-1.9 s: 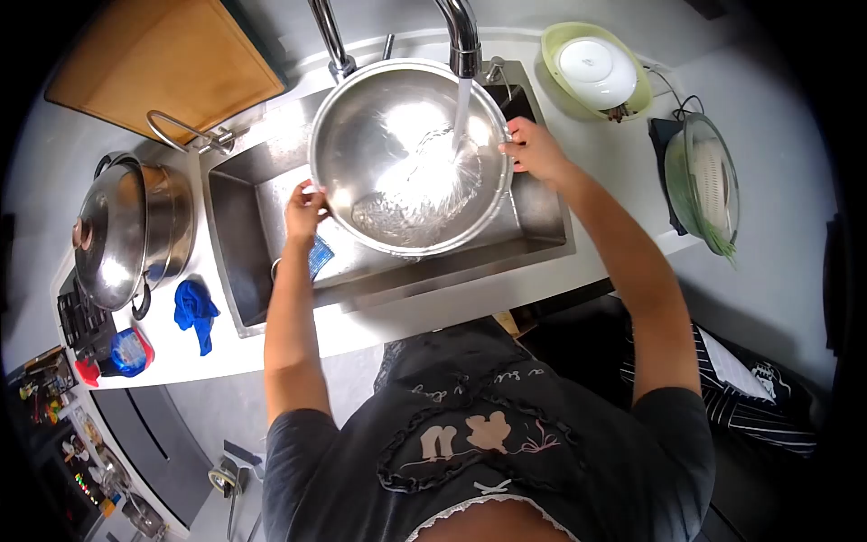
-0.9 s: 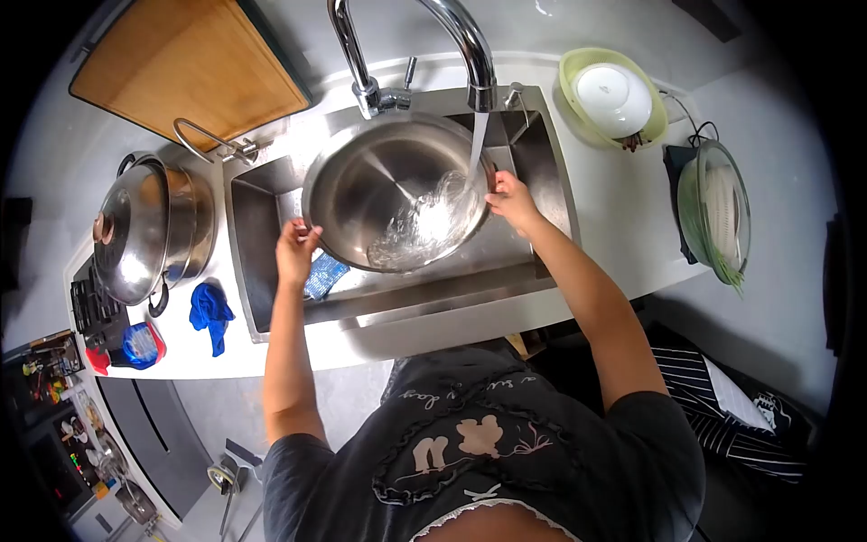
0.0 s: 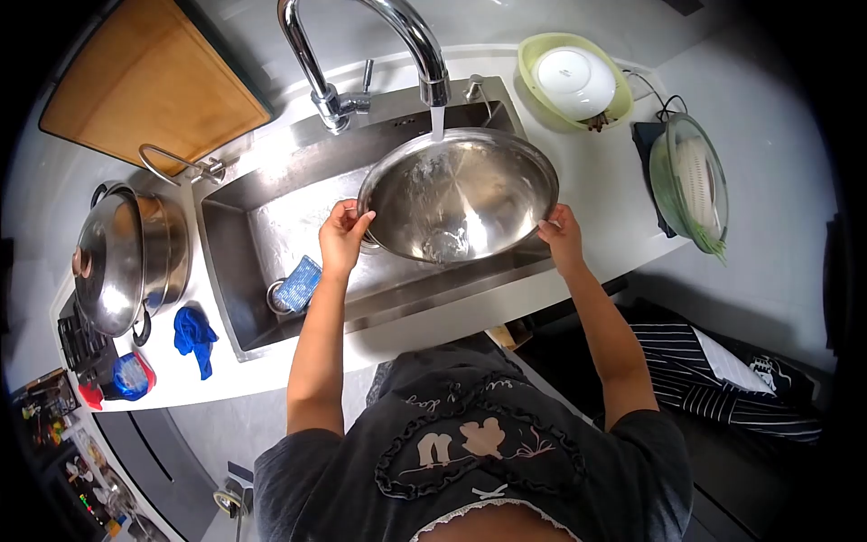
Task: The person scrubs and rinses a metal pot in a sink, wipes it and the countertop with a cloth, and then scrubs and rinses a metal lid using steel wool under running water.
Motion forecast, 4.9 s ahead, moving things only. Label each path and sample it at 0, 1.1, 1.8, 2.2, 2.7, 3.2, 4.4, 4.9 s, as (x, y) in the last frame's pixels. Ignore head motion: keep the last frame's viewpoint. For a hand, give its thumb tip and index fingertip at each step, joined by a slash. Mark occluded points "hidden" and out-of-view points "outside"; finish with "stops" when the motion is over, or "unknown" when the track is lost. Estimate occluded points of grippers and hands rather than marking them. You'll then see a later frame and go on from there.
stainless steel pot: (458, 195) (388, 238) (403, 213) (398, 208) (398, 215) (400, 213) (429, 206) (431, 200)
steel wool scrubber: hidden (443, 163) (443, 163) (413, 167) (367, 175) (365, 176) (397, 165) (400, 159)
left hand: (371, 215)/(363, 208) (339, 268)/(328, 279) (362, 237)/(353, 245) (354, 222)/(346, 231) (359, 207)/(351, 216) (360, 211)/(349, 218) (387, 189)/(379, 191) (380, 197)/(367, 206)
right hand: (540, 222)/(546, 207) (448, 171)/(442, 162) (446, 122)/(438, 118) (452, 188)/(447, 172) (365, 196)/(364, 182) (371, 182)/(370, 174) (401, 172)/(396, 164) (400, 164)/(404, 158)

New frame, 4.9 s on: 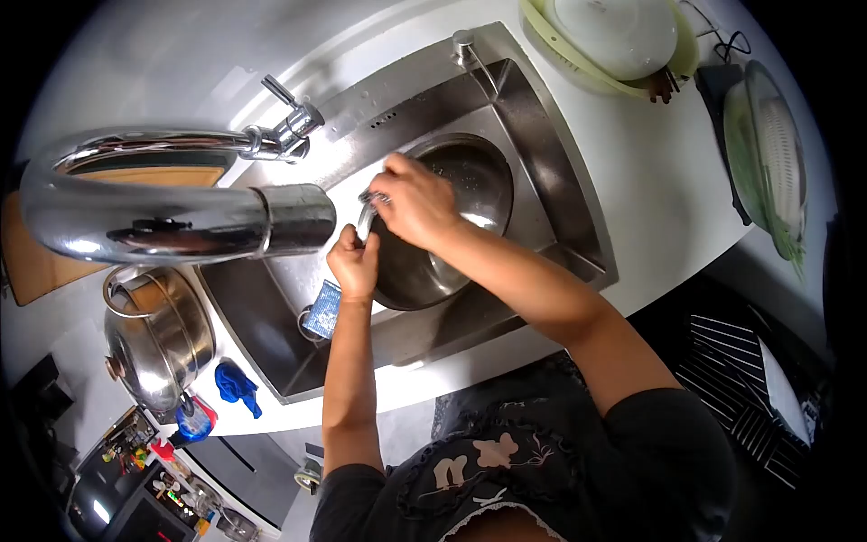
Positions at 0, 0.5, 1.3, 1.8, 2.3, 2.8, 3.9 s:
stainless steel pot: (439, 224) (432, 226) (443, 208) (444, 205) (437, 206) (438, 216) (435, 218)
steel wool scrubber: (375, 198) (466, 152) (431, 127) (384, 171) (446, 144) (456, 145) (376, 180)
left hand: (373, 235)/(358, 252) (367, 236)/(357, 253) (384, 217)/(372, 231) (378, 219)/(367, 236) (370, 228)/(360, 240) (371, 228)/(364, 241) (367, 213)/(363, 220)
right hand: (378, 201)/(382, 189) (454, 139)/(458, 133) (428, 124)/(430, 116) (388, 177)/(390, 165) (436, 140)/(439, 127) (448, 135)/(453, 127) (386, 188)/(382, 179)

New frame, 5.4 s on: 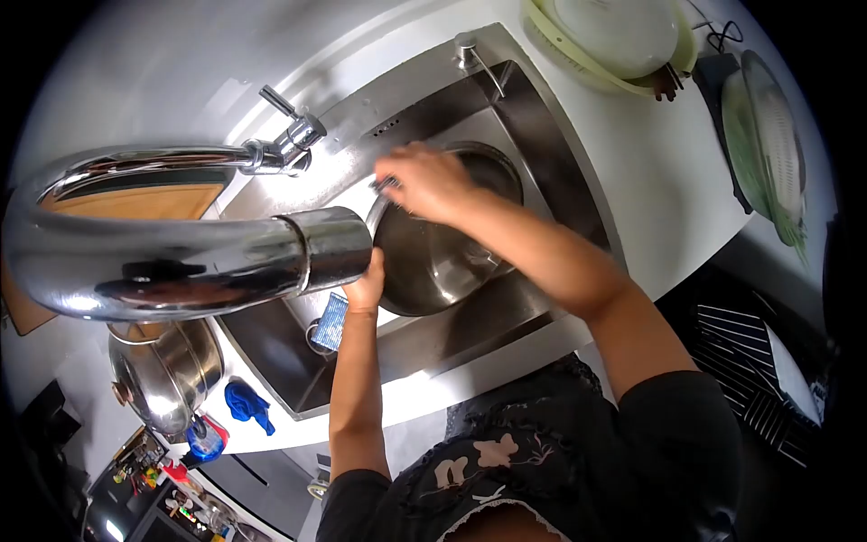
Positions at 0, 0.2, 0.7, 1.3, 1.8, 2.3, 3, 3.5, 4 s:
stainless steel pot: (444, 230) (445, 229) (444, 218) (456, 217) (455, 218) (437, 223) (408, 255) (399, 275) (480, 284)
steel wool scrubber: (386, 183) (462, 153) (456, 160) (415, 203) (407, 167) (470, 193) (522, 218) stops
left hand: (374, 245)/(366, 259) (373, 246)/(364, 261) (368, 239)/(361, 247) (388, 237)/(381, 248) (386, 242)/(380, 253) (375, 251)/(375, 257) (363, 277)/(364, 274) (322, 319)/(319, 311) (422, 295)/(435, 294)
right hand: (389, 192)/(386, 178) (448, 148)/(441, 132) (446, 153)/(442, 138) (415, 200)/(416, 191) (405, 181)/(408, 174) (522, 203)/(527, 200) (324, 114)/(293, 99) (488, 223)/(494, 207) (542, 286)/(553, 223)

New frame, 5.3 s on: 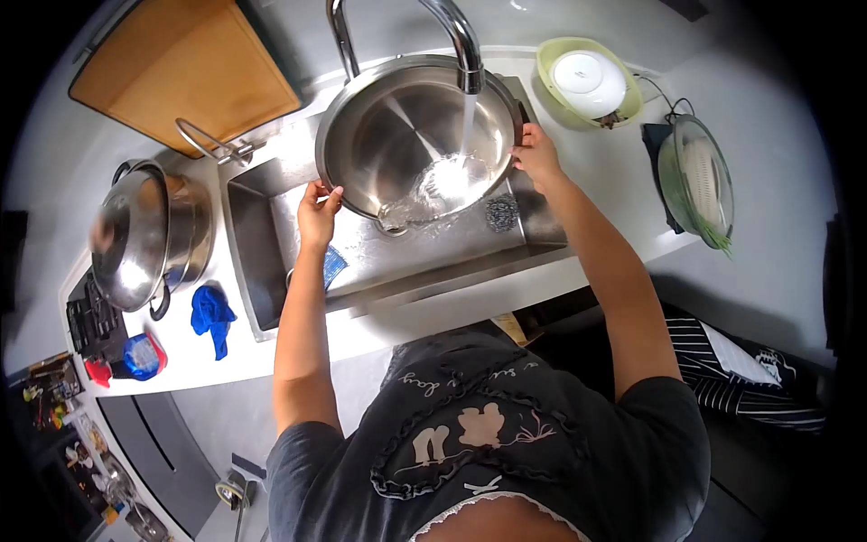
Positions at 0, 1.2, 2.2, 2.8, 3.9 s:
stainless steel pot: (419, 141) (455, 172) (464, 161) (453, 164) (376, 191)
left hand: (340, 187)/(333, 183) (395, 220)/(389, 213) (393, 207)/(388, 203) (406, 142)/(390, 142) (304, 216)/(305, 211)
right hand: (509, 149)/(512, 136) (532, 149)/(531, 130) (543, 135)/(542, 116) (496, 115)/(488, 96) (457, 209)/(458, 194)

